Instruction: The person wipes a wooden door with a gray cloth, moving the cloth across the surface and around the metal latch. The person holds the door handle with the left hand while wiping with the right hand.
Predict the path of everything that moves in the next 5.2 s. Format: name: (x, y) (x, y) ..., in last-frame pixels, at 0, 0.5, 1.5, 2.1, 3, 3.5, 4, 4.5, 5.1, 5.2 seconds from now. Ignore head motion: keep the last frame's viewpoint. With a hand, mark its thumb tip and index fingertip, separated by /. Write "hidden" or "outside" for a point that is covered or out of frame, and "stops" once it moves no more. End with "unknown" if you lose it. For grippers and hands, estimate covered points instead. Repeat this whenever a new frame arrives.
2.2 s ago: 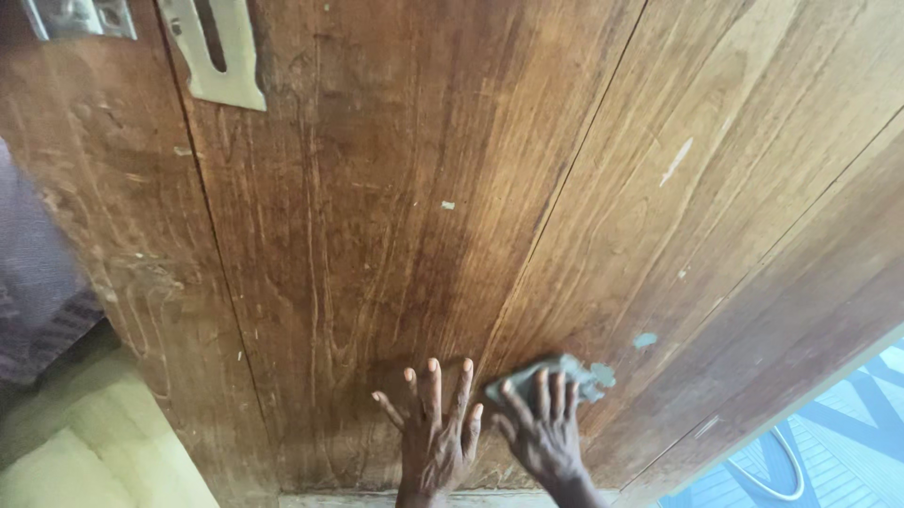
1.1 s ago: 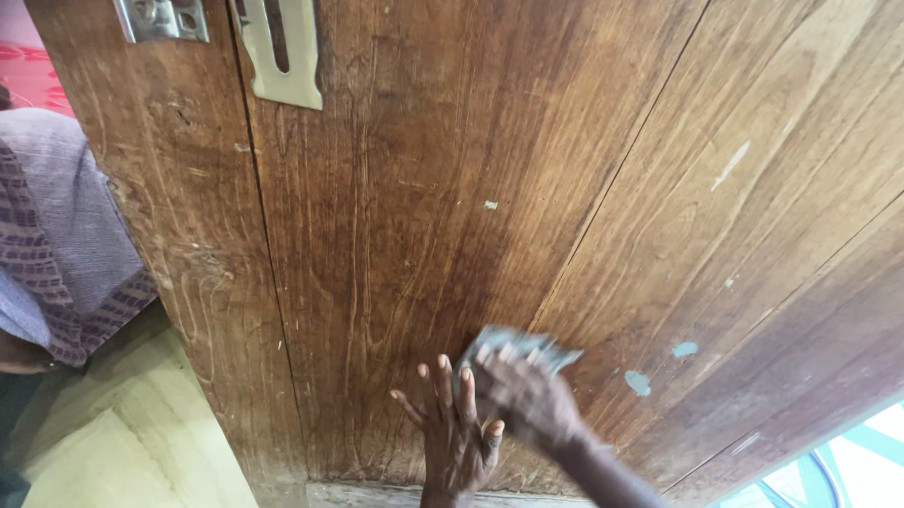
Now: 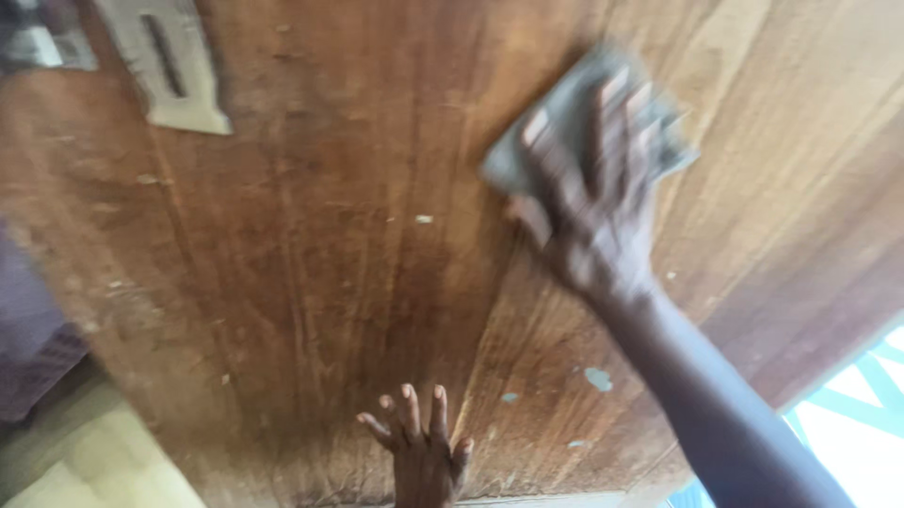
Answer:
gray cloth: (586, 134) outside (795, 291) (598, 329) (570, 399) (498, 417) (569, 279) (563, 343) (489, 316) (484, 238)
left hand: (468, 441)/(436, 392) (478, 421)/(457, 376) (491, 423)/(472, 378) (489, 418)/(470, 378) (518, 447)/(511, 400) (514, 472)/(509, 428) (586, 317)/(590, 266) (574, 378)/(587, 340) (504, 355)/(506, 310) (498, 281)/(487, 224)
right hand: (513, 207)/(543, 134) outside (767, 281)/(814, 272) (553, 363)/(570, 324) (539, 442)/(552, 400) (537, 449)/(529, 423) (569, 423)/(603, 378) (580, 421)/(606, 379) stops

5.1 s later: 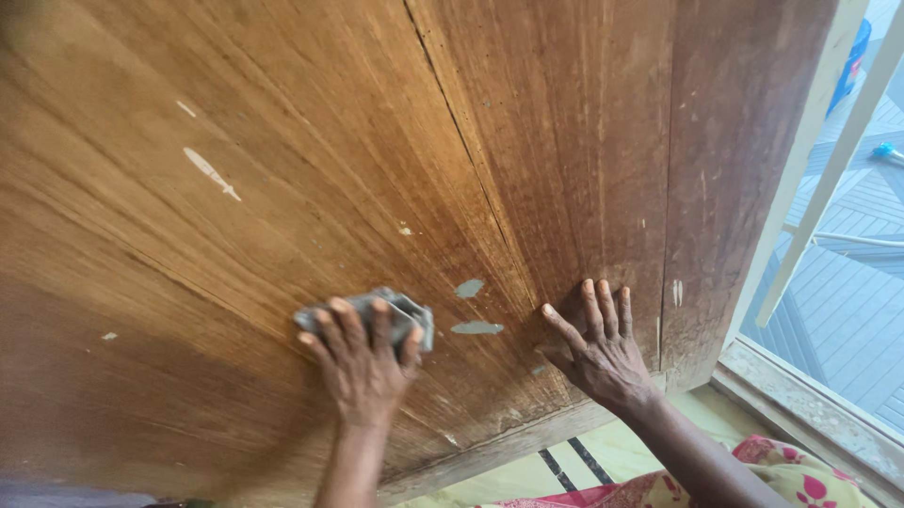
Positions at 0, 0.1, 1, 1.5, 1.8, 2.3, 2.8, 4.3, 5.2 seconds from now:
gray cloth: (367, 320) (272, 278) (326, 357) (18, 335) (140, 447) (413, 384) (481, 371) (542, 331) (614, 263)
left hand: (416, 340)/(371, 311) (332, 297)/(254, 270) (372, 358)/(308, 341) (60, 340)/outside (154, 438)/(130, 472) (431, 378)/(373, 385) (508, 397)/(474, 364) (475, 380)/(442, 354) (473, 378)/(443, 353)
right hand: (543, 355)/(547, 306) (544, 355)/(549, 306) (544, 357)/(541, 309) (545, 357)/(544, 307) (545, 354)/(541, 308) (540, 363)/(519, 333) (516, 408)/(483, 383) (528, 373)/(518, 327) (572, 307)/(598, 266)

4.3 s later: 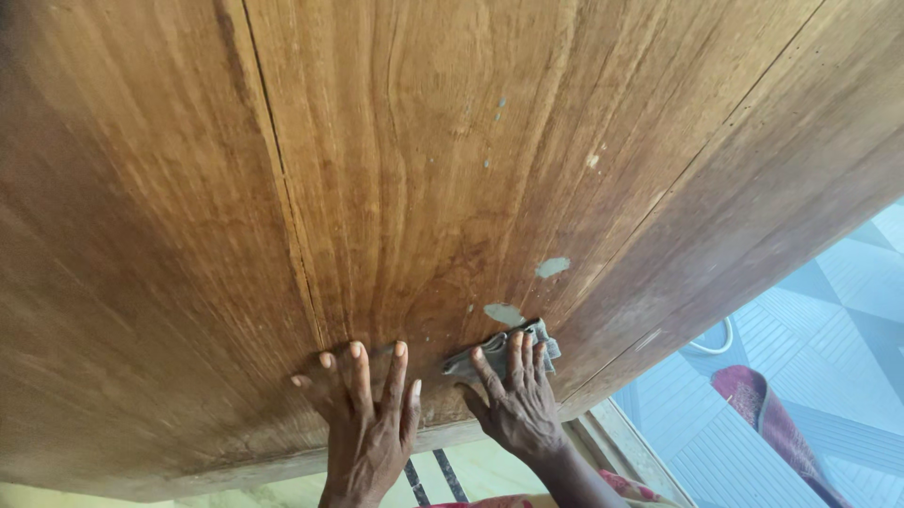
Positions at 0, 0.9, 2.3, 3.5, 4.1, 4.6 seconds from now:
gray cloth: (504, 353) (629, 310) (434, 405) (384, 254) (328, 366) outside
left hand: (420, 390)/(401, 349) (417, 386)/(403, 348) (370, 404)/(337, 364) (354, 423)/(291, 370) (316, 449)/(244, 384) (292, 453)/(216, 384)
right hand: (466, 393)/(485, 341) (556, 338)/(615, 308) (419, 459)/(411, 423) (370, 327)/(344, 273) (341, 429)/(295, 394) outside

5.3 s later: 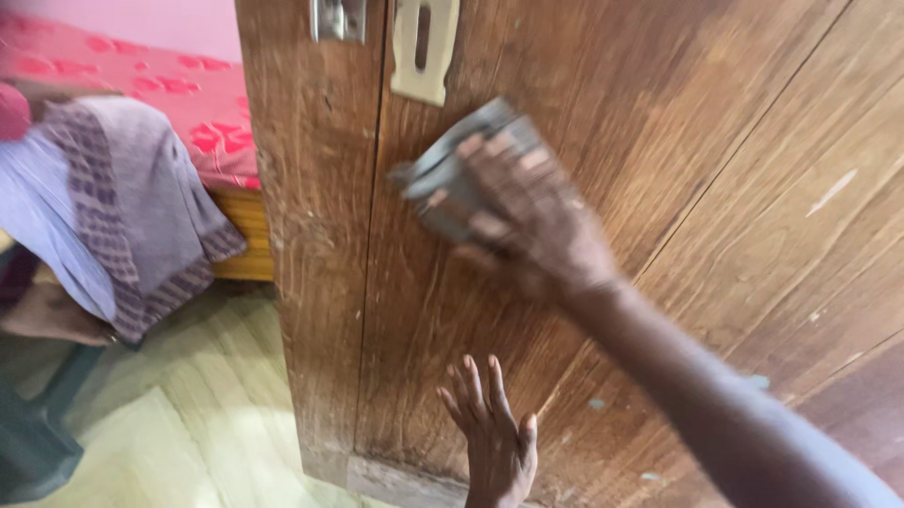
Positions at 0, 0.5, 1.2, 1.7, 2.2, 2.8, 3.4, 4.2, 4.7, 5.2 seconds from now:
gray cloth: (473, 169) (899, 13) (886, 33) (842, 75) outside outside outside outside outside outside
left hand: (534, 414)/(487, 364) (516, 242)/(466, 178) outside outside outside outside outside (755, 25)/outside outside/(684, 10) (749, 53)/(680, 28)
right hand: (488, 254)/(443, 208) (765, 100)/(841, 16) (768, 117)/(823, 28) (764, 156)/(791, 89) outside (606, 22)/outside (676, 6)/outside (757, 83)/(764, 1) outside (824, 99)/(894, 12)

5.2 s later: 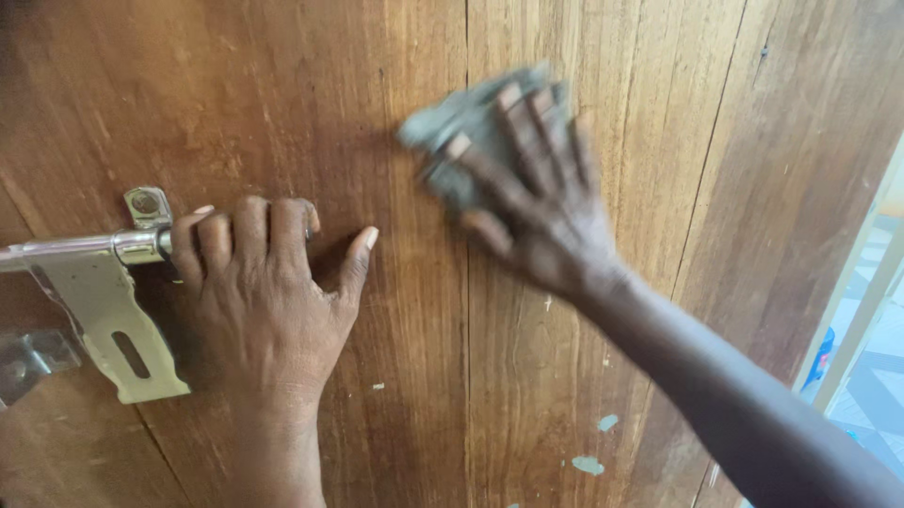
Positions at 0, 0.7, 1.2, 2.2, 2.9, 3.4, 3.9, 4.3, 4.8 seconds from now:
gray cloth: (483, 138) (414, 355) (471, 159) (494, 434) (773, 297) (758, 188) (422, 492) (616, 259) (723, 368)
left hand: (370, 235)/(304, 237) (357, 230)/(316, 247) (371, 240)/(329, 271) (328, 276)/(301, 275) (317, 276)/(309, 302) (325, 274)/(318, 295) (333, 290)/(308, 300) (328, 293)/(306, 304) (332, 283)/(311, 311)
right hand: (475, 221)/(476, 145) (424, 426)/(375, 390) (413, 269)/(414, 191) (514, 486)/(473, 462) (772, 290)/(793, 273) (732, 198)/(781, 188) outside (581, 314)/(600, 265) (722, 347)/(745, 346)

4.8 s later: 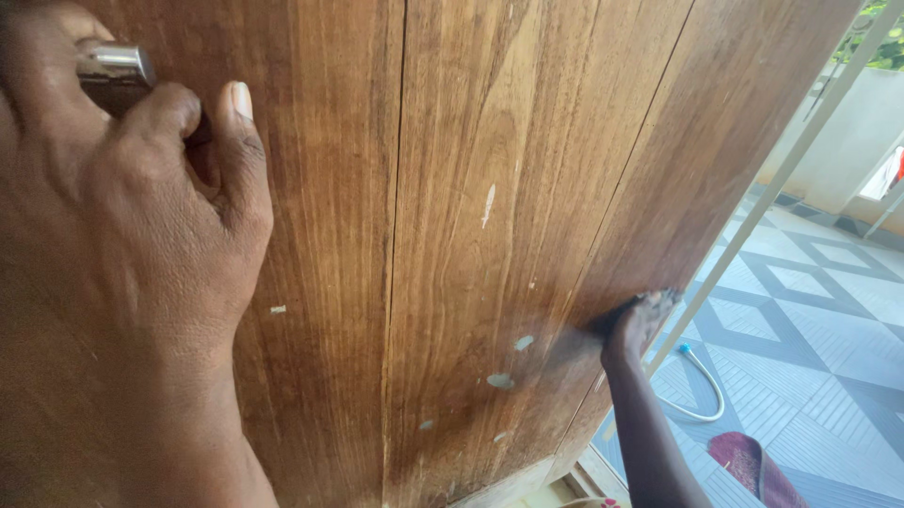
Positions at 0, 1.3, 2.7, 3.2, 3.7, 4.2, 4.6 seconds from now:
gray cloth: (650, 310) (672, 275) (738, 19) (352, 308) (479, 396) (482, 449) (460, 434)
left hand: (217, 139)/(182, 178) (196, 132)/(176, 147) (204, 101)/(198, 110) (266, 206)/(235, 182) (473, 440)/(466, 411) (463, 438)/(451, 421) (442, 441)/(444, 434)
right hand: (657, 292)/(674, 294) (659, 264)/(688, 261) (662, 66)/(734, 20) (361, 370)/(326, 333) (496, 399)/(485, 379) (516, 425)/(490, 409) (475, 470)/(482, 436)

